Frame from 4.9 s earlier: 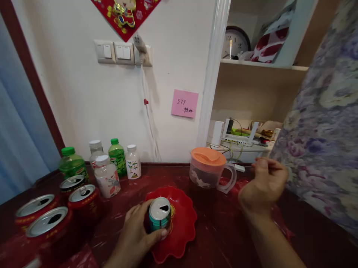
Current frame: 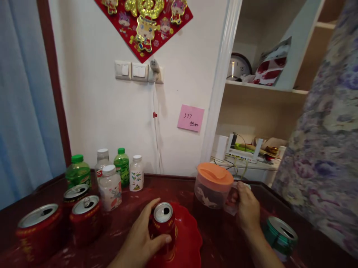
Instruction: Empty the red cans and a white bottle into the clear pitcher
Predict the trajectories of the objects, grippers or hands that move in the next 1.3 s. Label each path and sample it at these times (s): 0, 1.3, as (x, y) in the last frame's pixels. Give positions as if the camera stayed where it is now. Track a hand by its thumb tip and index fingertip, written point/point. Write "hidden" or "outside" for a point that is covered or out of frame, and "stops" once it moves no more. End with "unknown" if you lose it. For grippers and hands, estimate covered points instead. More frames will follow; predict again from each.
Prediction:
clear pitcher with orange lid: (213, 188) (219, 201)
left hand: (166, 233)/(160, 200) (161, 250)/(161, 209)
right hand: (238, 182)/(234, 191) (241, 184)/(243, 188)

